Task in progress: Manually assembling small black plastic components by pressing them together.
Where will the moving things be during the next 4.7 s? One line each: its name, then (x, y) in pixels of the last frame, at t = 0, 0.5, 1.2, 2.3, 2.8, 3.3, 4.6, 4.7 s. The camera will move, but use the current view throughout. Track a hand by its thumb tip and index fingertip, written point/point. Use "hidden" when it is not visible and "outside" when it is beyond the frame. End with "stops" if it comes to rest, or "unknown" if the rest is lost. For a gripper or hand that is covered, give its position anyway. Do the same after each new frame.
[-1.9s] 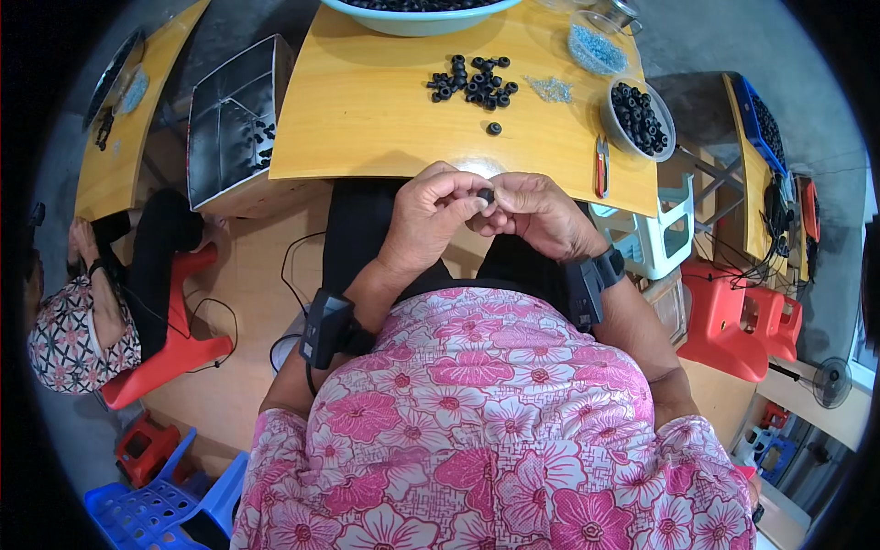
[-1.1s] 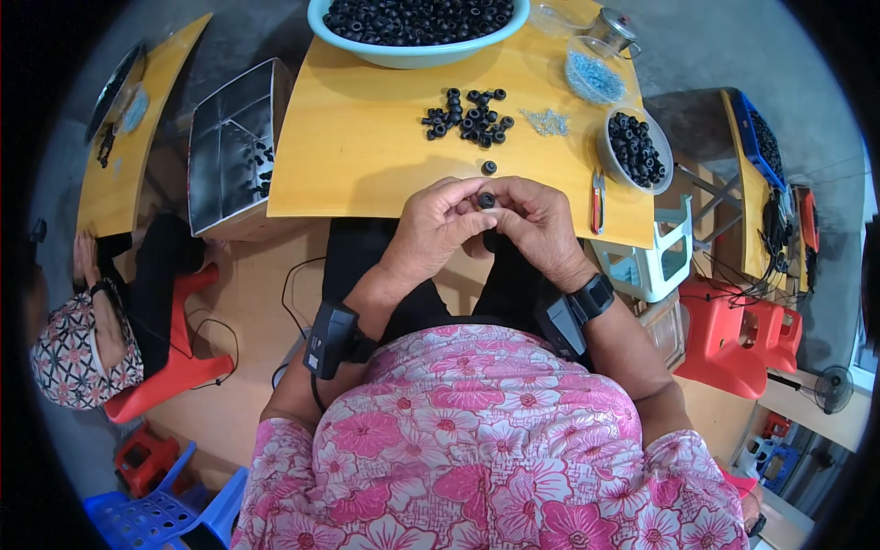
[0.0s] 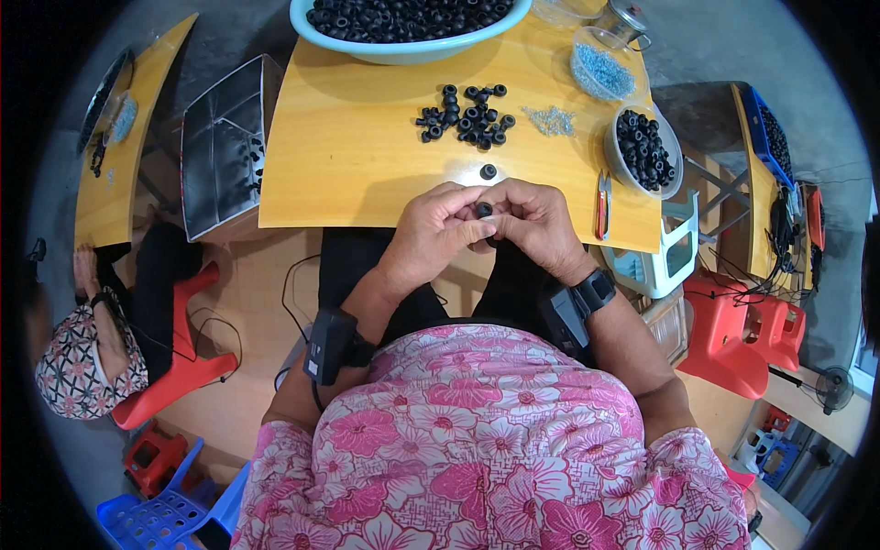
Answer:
left hand: (493, 230)/(498, 193) (493, 228)/(495, 190) (496, 222)/(499, 191) (489, 207)/(491, 194) (483, 207)/(480, 194) stops
right hand: (489, 221)/(484, 212) (489, 218)/(483, 209) (486, 217)/(485, 208) (513, 185)/(482, 200) (500, 187)/(483, 201) (490, 181)/(485, 184) (494, 192)/(492, 189) (494, 193)/(494, 192)

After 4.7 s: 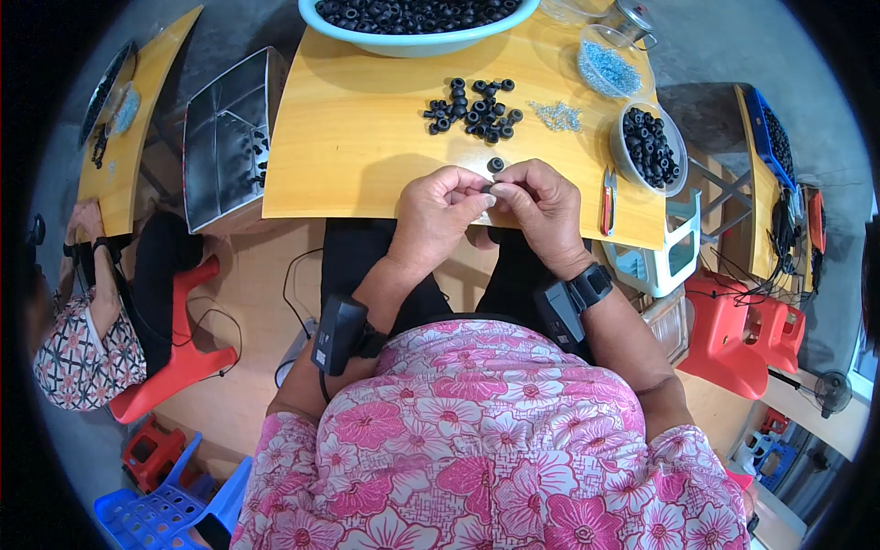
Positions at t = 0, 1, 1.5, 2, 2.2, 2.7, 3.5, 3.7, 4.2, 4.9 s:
left hand: (486, 197)/(486, 189) (489, 201)/(489, 193) (487, 199)/(487, 191) (485, 199)/(487, 192) (484, 197)/(485, 189) (485, 197)/(485, 180) (501, 204)/(501, 173) stops
right hand: (501, 186)/(500, 185) (502, 191)/(500, 189) (507, 189)/(499, 188) (502, 183)/(498, 188) (501, 180)/(492, 185) (499, 180)/(489, 200) (491, 192)/(483, 188) stops

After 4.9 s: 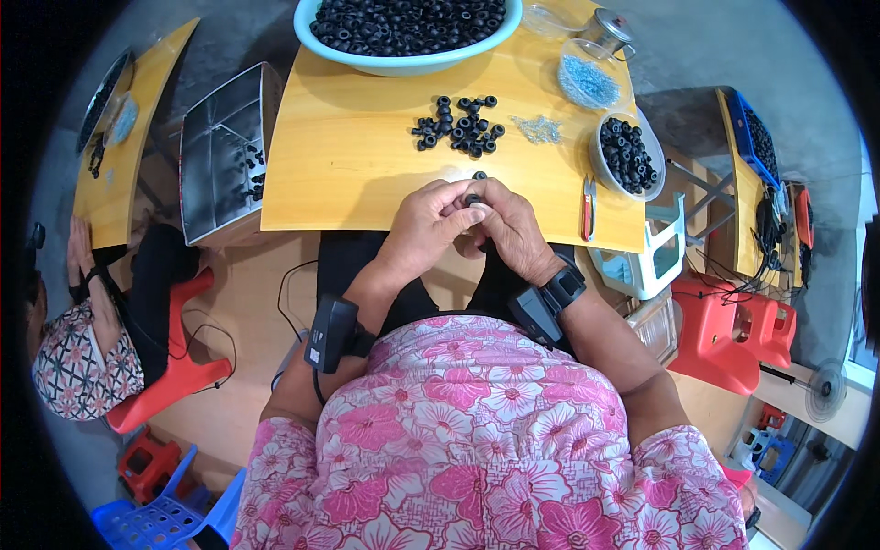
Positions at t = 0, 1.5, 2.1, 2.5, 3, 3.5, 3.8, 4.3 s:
round black plastic cap: (478, 176) (478, 176) (480, 178) (475, 186) (463, 196) (461, 190) stops
left hand: (483, 213)/(483, 191) (459, 215)/(463, 209) (459, 213)/(461, 206) (459, 210)/(461, 189) (459, 207)/(463, 192) (456, 199)/(461, 188) (453, 196)/(458, 188) (452, 192)/(460, 190)
right hand: (476, 205)/(464, 200) (498, 161)/(496, 146) (491, 188)/(485, 169) (480, 192)/(476, 182) (475, 191)/(467, 207) (469, 197)/(461, 200) (472, 194)/(465, 197) (462, 199)/(457, 180)

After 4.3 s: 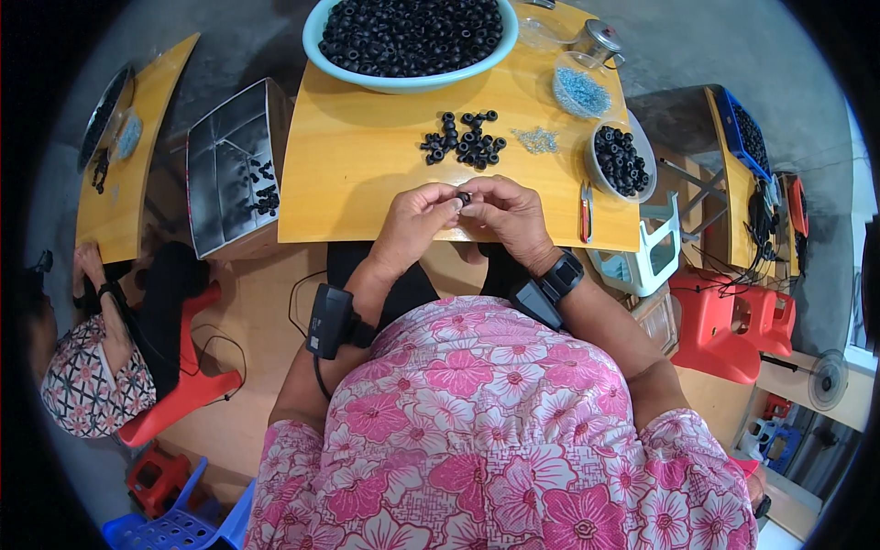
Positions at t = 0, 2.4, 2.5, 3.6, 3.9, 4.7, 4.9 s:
small metal pin: hidden hidden hidden (525, 161) (473, 183) (464, 186) (464, 186)
right hand: (468, 209)/(462, 192) (543, 161)/(543, 158) (544, 162)/(543, 161) (532, 164)/(532, 162) (490, 182)/(489, 177) (473, 188)/(468, 179) (476, 189)/(468, 177)

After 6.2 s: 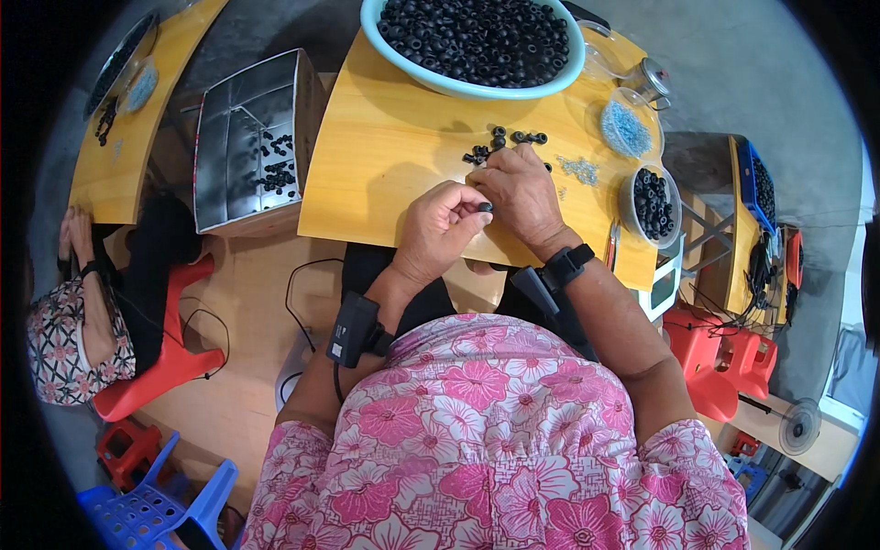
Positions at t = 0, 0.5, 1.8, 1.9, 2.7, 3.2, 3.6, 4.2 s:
right hand: (486, 191)/(480, 184) (494, 230)/(489, 216) (510, 210)/(503, 201) (510, 210)/(503, 201) (513, 213)/(510, 200) (517, 213)/(509, 202) (506, 210)/(503, 193) (503, 206)/(494, 198)

